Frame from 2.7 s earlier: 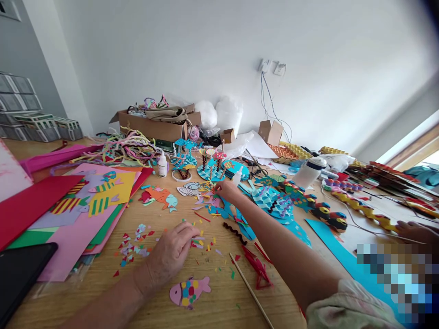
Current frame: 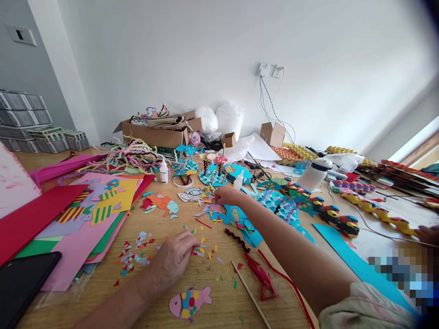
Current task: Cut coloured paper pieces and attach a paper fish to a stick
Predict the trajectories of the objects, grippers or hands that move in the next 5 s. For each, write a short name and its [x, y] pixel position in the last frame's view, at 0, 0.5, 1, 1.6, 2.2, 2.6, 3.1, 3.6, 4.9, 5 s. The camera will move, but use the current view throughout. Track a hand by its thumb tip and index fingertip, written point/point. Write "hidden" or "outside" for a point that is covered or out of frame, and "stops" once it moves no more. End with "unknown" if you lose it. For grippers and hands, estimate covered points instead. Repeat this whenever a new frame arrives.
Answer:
small green paper piece: hidden [223, 180] [234, 196] [245, 206] [215, 235] [222, 244] [241, 251] [248, 256] [256, 260] [255, 261]
left hand: [189, 246]/[203, 251] [188, 245]/[201, 249] [209, 218]/[214, 214] [233, 218]/[232, 221] [222, 237]/[214, 237] [228, 248]/[219, 244] [245, 259]/[238, 257] [251, 264]/[243, 260] [260, 271]/[253, 263] [260, 273]/[253, 267]
right hand: [216, 202]/[215, 198] [219, 183]/[220, 185] [240, 196]/[242, 195] [256, 209]/[260, 209] outside outside/[354, 328] outside [268, 301]/[275, 328] [262, 294]/[262, 311] [260, 293]/[264, 315]

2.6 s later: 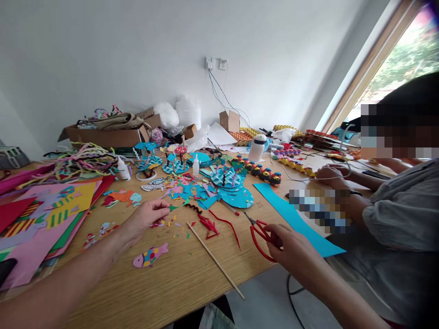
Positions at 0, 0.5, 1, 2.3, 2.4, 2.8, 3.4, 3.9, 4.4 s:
red-handled scissors: [260, 234] [217, 251] [205, 238] [197, 237] [196, 237] [198, 240] [197, 244] [198, 245] [201, 241]
small green paper piece: [172, 208] [181, 207] [188, 209] [186, 207] [186, 207] [185, 212] [182, 215] stops
left hand: [175, 210]/[171, 210] [183, 210]/[181, 212] [189, 213]/[186, 213] [188, 212]/[185, 210] [187, 213]/[185, 212] [185, 216]/[184, 215] [183, 217]/[179, 218] [182, 214]/[179, 216] [183, 215]/[181, 214]
right hand: [266, 242]/[259, 233] [207, 246]/[216, 263] [197, 229]/[203, 244] [192, 226]/[195, 237] [192, 226]/[196, 239] [194, 230]/[200, 245] [192, 235]/[200, 248] [192, 237]/[201, 252] [192, 233]/[200, 244]

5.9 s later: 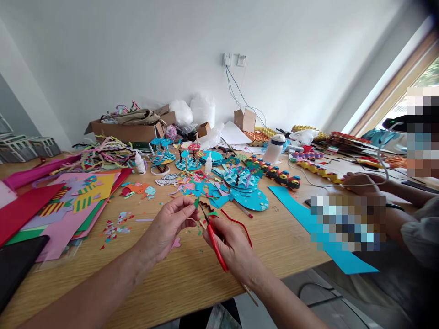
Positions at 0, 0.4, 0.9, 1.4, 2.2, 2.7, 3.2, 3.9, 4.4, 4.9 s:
red-handled scissors: [213, 240] [210, 238] [213, 241] [212, 240] [206, 209] [217, 212] [212, 242] [211, 243] [213, 246] [214, 247]
small green paper piece: [196, 204] [199, 206] [200, 210] [196, 210] [200, 222] [202, 218] [199, 210] [199, 213] stops
left hand: [197, 207]/[196, 211] [200, 210]/[200, 213] [200, 210]/[198, 215] [197, 208]/[195, 213] [203, 224]/[199, 224] [204, 218]/[203, 223] [200, 212]/[197, 213] stops
right hand: [206, 230]/[214, 243] [203, 228]/[206, 240] [205, 232]/[215, 246] [205, 233]/[215, 248] [200, 220]/[202, 217] [202, 216]/[209, 215] [205, 232]/[212, 245] [204, 235]/[214, 246] [205, 237]/[216, 249] [207, 237]/[217, 252]

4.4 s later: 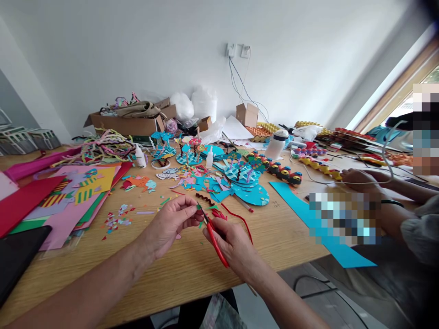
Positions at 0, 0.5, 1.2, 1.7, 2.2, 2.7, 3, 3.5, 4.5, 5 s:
red-handled scissors: [213, 238] [214, 238] [216, 237] [209, 208] [213, 219] [212, 235] [212, 236] stops
left hand: [199, 208]/[197, 210] [199, 207]/[196, 208] [199, 208]/[195, 206] [206, 217]/[201, 215] [196, 207]/[195, 212] [200, 206]/[198, 209] [200, 205]/[198, 208] [201, 209]/[199, 212] stops
right hand: [205, 229]/[216, 241] [207, 229]/[217, 243] [208, 229]/[216, 243] [202, 215]/[204, 210] [203, 215]/[209, 224] [205, 227]/[212, 239] [205, 227]/[213, 239] [205, 228]/[214, 240] stops

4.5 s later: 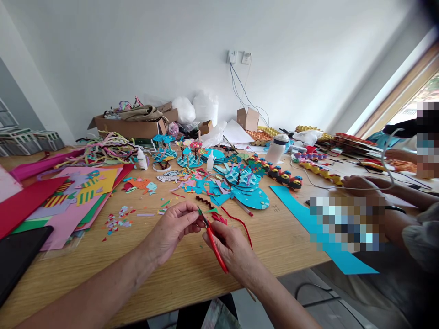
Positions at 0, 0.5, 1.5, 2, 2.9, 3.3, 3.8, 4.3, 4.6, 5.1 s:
red-handled scissors: [213, 240] [213, 241] [213, 241] [213, 242] [233, 237] [265, 236] [268, 239] stops
small green paper piece: [200, 212] [199, 211] [198, 211] [196, 211] [188, 216] [184, 221] [179, 228] [173, 235] stops
left hand: [202, 213]/[200, 216] [200, 212]/[198, 214] [200, 212]/[198, 214] [199, 211]/[196, 214] [191, 216]/[187, 218] [178, 216]/[175, 217] [180, 228]/[176, 230] [173, 236]/[171, 240] [173, 235]/[170, 239] [162, 232]/[161, 236]
right hand: [206, 232]/[214, 246] [205, 233]/[214, 246] [205, 233]/[214, 249] [206, 234]/[215, 250] [232, 234]/[238, 241] [263, 235]/[269, 242] [228, 236]/[226, 243] [176, 237]/[179, 240] [174, 237]/[177, 239] [179, 239]/[177, 243]

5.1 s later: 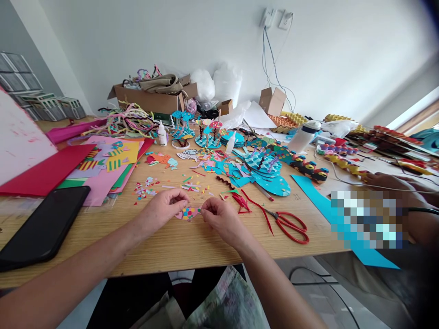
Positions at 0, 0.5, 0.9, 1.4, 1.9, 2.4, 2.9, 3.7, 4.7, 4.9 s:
thin wooden stick: [248, 232] [248, 232] [248, 232] [248, 232] [240, 222] [233, 214] [239, 242] [249, 193] [209, 183] [204, 187]
left hand: [191, 203]/[190, 207] [179, 210]/[184, 216] [178, 212]/[183, 217] [178, 210]/[183, 215] [178, 210]/[183, 213] [183, 217]/[186, 215] [221, 234]/[223, 229] [187, 238]/[197, 238] [178, 229]/[188, 226] [177, 229]/[188, 225]
right hand: [204, 212]/[202, 215] [201, 212]/[196, 217] [200, 212]/[196, 217] [201, 212]/[197, 216] [212, 208]/[209, 212] [245, 226]/[240, 222] [238, 238]/[233, 239] [231, 198]/[222, 202] [201, 192]/[199, 200] [201, 192]/[199, 201]

